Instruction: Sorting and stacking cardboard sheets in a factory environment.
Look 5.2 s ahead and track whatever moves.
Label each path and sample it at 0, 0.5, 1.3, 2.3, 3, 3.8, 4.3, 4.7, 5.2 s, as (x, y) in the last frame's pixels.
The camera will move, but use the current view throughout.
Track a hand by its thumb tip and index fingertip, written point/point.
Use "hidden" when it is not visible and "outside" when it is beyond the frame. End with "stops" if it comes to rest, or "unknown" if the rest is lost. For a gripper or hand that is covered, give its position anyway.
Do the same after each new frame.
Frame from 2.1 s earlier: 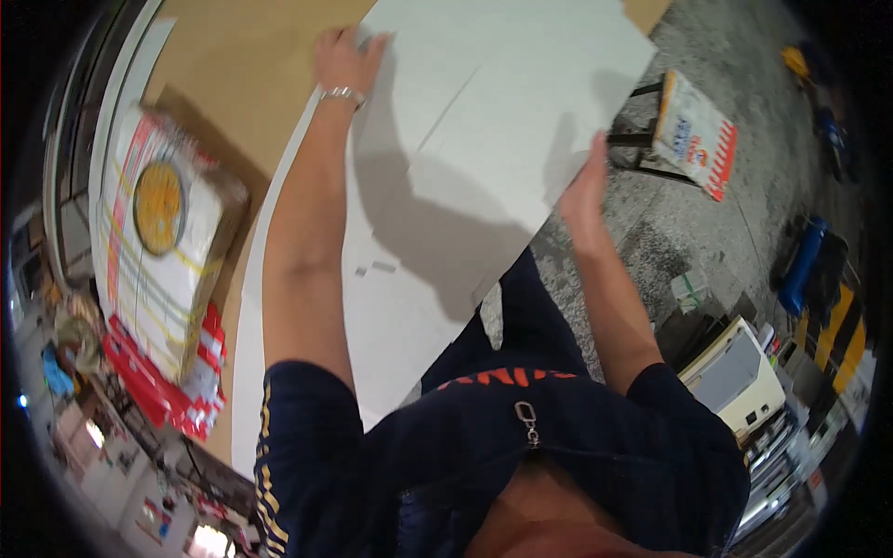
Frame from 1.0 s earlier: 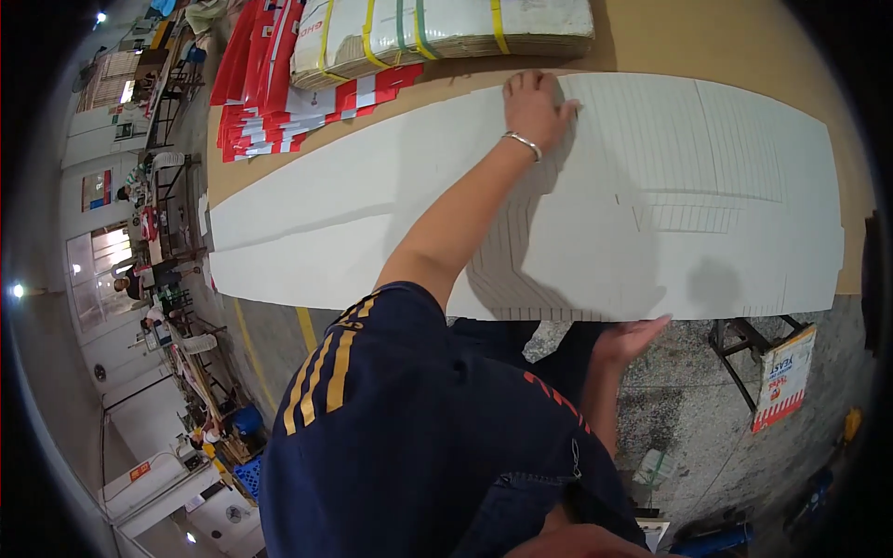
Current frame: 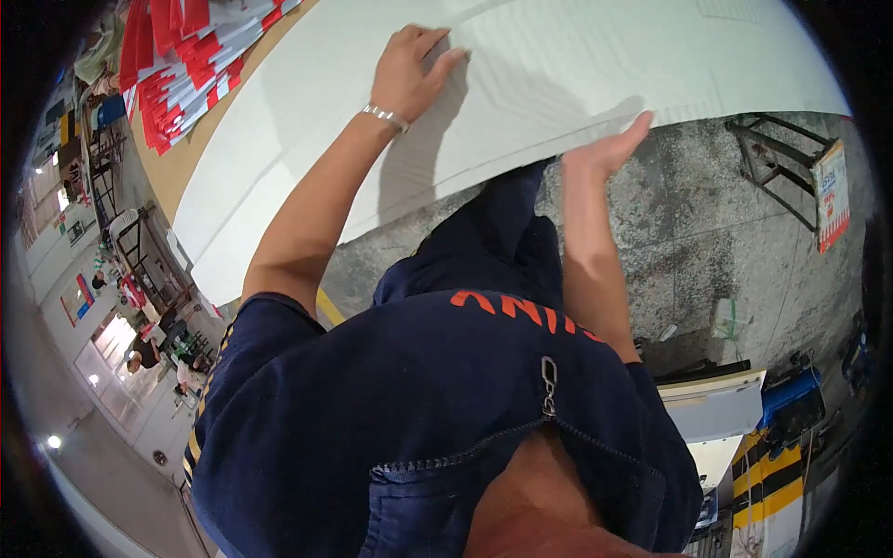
left hand: (459, 56)/(446, 39) (329, 132)/(325, 115) (286, 170)/(281, 155) (249, 201)/(242, 192) (362, 359)/(361, 346) (351, 370)/(354, 367) (255, 355)/(257, 353) (262, 334)/(264, 330) (254, 318)/(260, 318)
right hand: (648, 119)/(633, 101) (542, 153)/(542, 130) (403, 206)/(406, 169) (312, 280)/(314, 259) (388, 299)/(391, 283) (229, 306)/(218, 302) (227, 298)/(225, 288) (214, 289)/(214, 279) (200, 269)/(201, 258)

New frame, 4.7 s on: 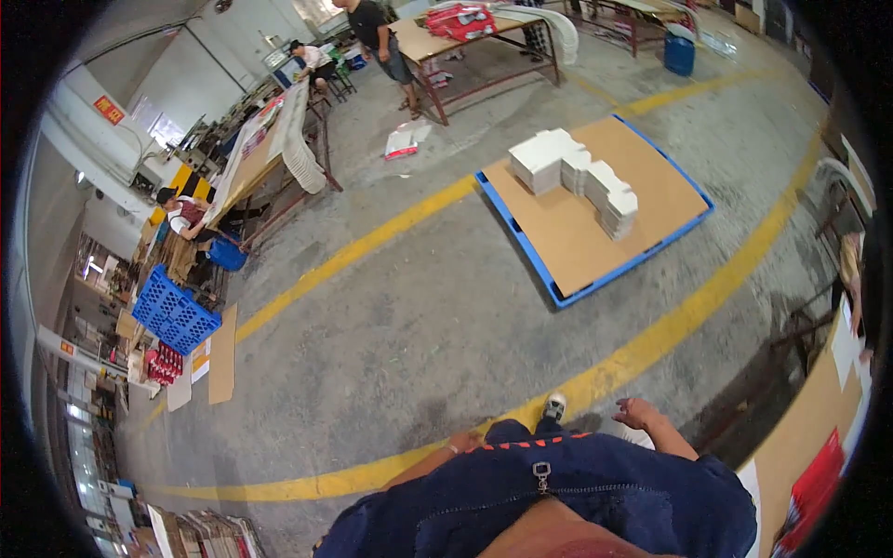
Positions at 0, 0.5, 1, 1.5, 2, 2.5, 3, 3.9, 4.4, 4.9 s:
left hand: (479, 442)/(483, 439) (479, 376)/(476, 382) (506, 262)/(504, 265) (529, 295)/(525, 304) (556, 291)/(550, 303) (564, 284)/(558, 296) (572, 283)/(566, 294) (565, 304)/(559, 314) (567, 284)/(560, 294) (568, 271)/(561, 280)
right hand: (612, 418)/(618, 403) (631, 351)/(638, 345) (648, 347)/(648, 353) (639, 230)/(647, 234) (636, 226)/(647, 230) (633, 225)/(638, 234) (638, 217)/(641, 224) (636, 194)/(643, 192) (638, 207)/(646, 210) (638, 206)/(645, 211)

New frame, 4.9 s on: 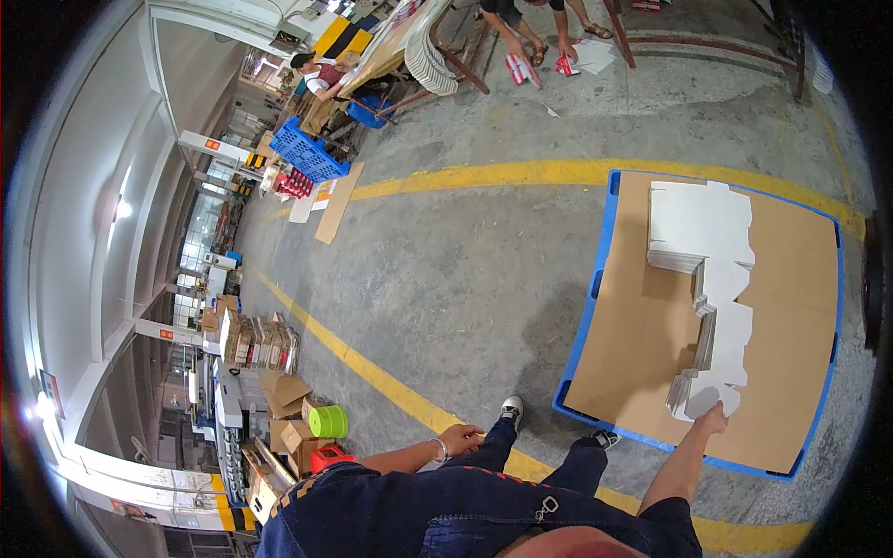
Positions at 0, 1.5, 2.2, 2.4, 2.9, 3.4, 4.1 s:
bunch of white die-cut cardboard sheets: (726, 282) (724, 277) (600, 171) (452, 219) (340, 321) (325, 321) (303, 345)
left hand: (483, 440)/(484, 434) (487, 425)/(490, 418) (456, 331)/(464, 316) (411, 272)/(407, 241) (332, 335)/(337, 322) (297, 345)/(301, 340) (260, 381)/(261, 382)
right hand: (721, 401)/(725, 410) (721, 387)/(722, 385) (537, 142)/(555, 137) (375, 207)/(391, 201) (303, 307)/(317, 298) (291, 277)/(307, 251) (246, 325)/(255, 333)

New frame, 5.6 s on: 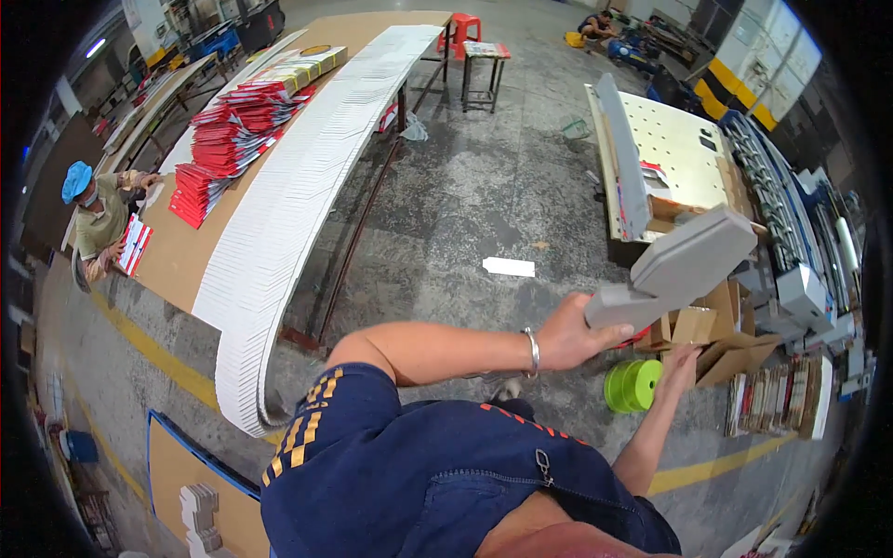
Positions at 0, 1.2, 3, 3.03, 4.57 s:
bunch of white die-cut cardboard sheets: (656, 286) (516, 61) (442, 20) (442, 20) (421, 10)
left hand: (630, 327)/(628, 307) (480, 11)/(480, 15) (409, 26)/(406, 30) (409, 26)/(406, 30) (405, 18)/(399, 14)
right hand: (696, 354)/(686, 339) (597, 111)/(589, 118) (467, 10)/(466, 14) (465, 10)/(463, 14) outside

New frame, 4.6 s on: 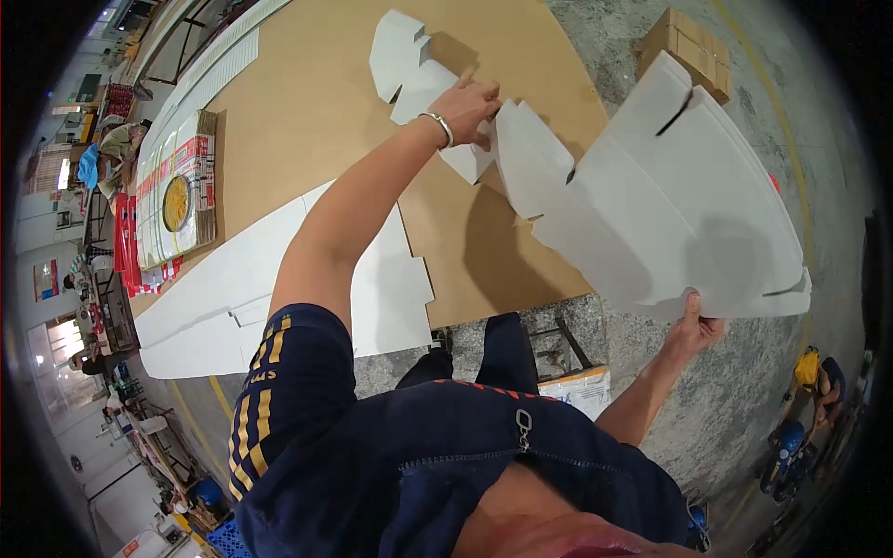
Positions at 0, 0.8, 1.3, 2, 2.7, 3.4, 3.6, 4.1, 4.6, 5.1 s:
bunch of white die-cut cardboard sheets: (544, 174) (559, 163) (380, 327) (331, 322) (298, 328) (289, 330) (267, 341) (274, 333) (319, 326) (317, 317)
left hand: (483, 141)/(499, 100) (505, 138)/(502, 123) (326, 352)/(318, 322) (297, 339)/(292, 323) (327, 297)/(332, 279) (309, 298)/(311, 289) (270, 354)/(267, 341) (233, 324)/(232, 320) stops
right hand: (694, 294)/(703, 286) (733, 266)/(740, 258) (606, 257)/(619, 244) (433, 226)/(454, 217) (241, 319)/(238, 304) (245, 323)/(243, 312) (248, 315)/(247, 303) (249, 316)/(253, 306) (444, 218)/(477, 208) (445, 187)/(455, 202)

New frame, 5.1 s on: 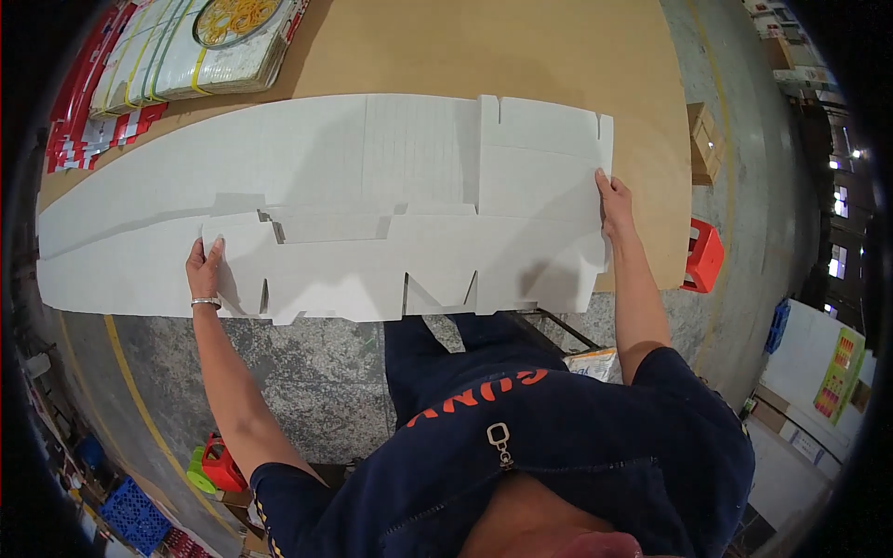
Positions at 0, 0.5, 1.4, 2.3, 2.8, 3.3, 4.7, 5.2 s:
bunch of white die-cut cardboard sheets: (412, 251) (403, 254) (424, 252) (377, 265) (449, 271) (467, 261) (507, 252) (441, 264)
left hand: (219, 241)/(216, 235) (221, 243)/(220, 238) (215, 274)/(210, 261) (210, 301)/(227, 267) (375, 316)/(355, 284) (478, 364)/(430, 286) (509, 349)/(492, 304) (262, 300)/(263, 278)
right hand: (598, 173)/(597, 187) (587, 176)/(595, 185) (459, 274)/(449, 233) (474, 261)/(461, 227) (479, 259)/(471, 227) (483, 258)/(471, 227) (502, 260)/(495, 228) (499, 254)/(490, 219)

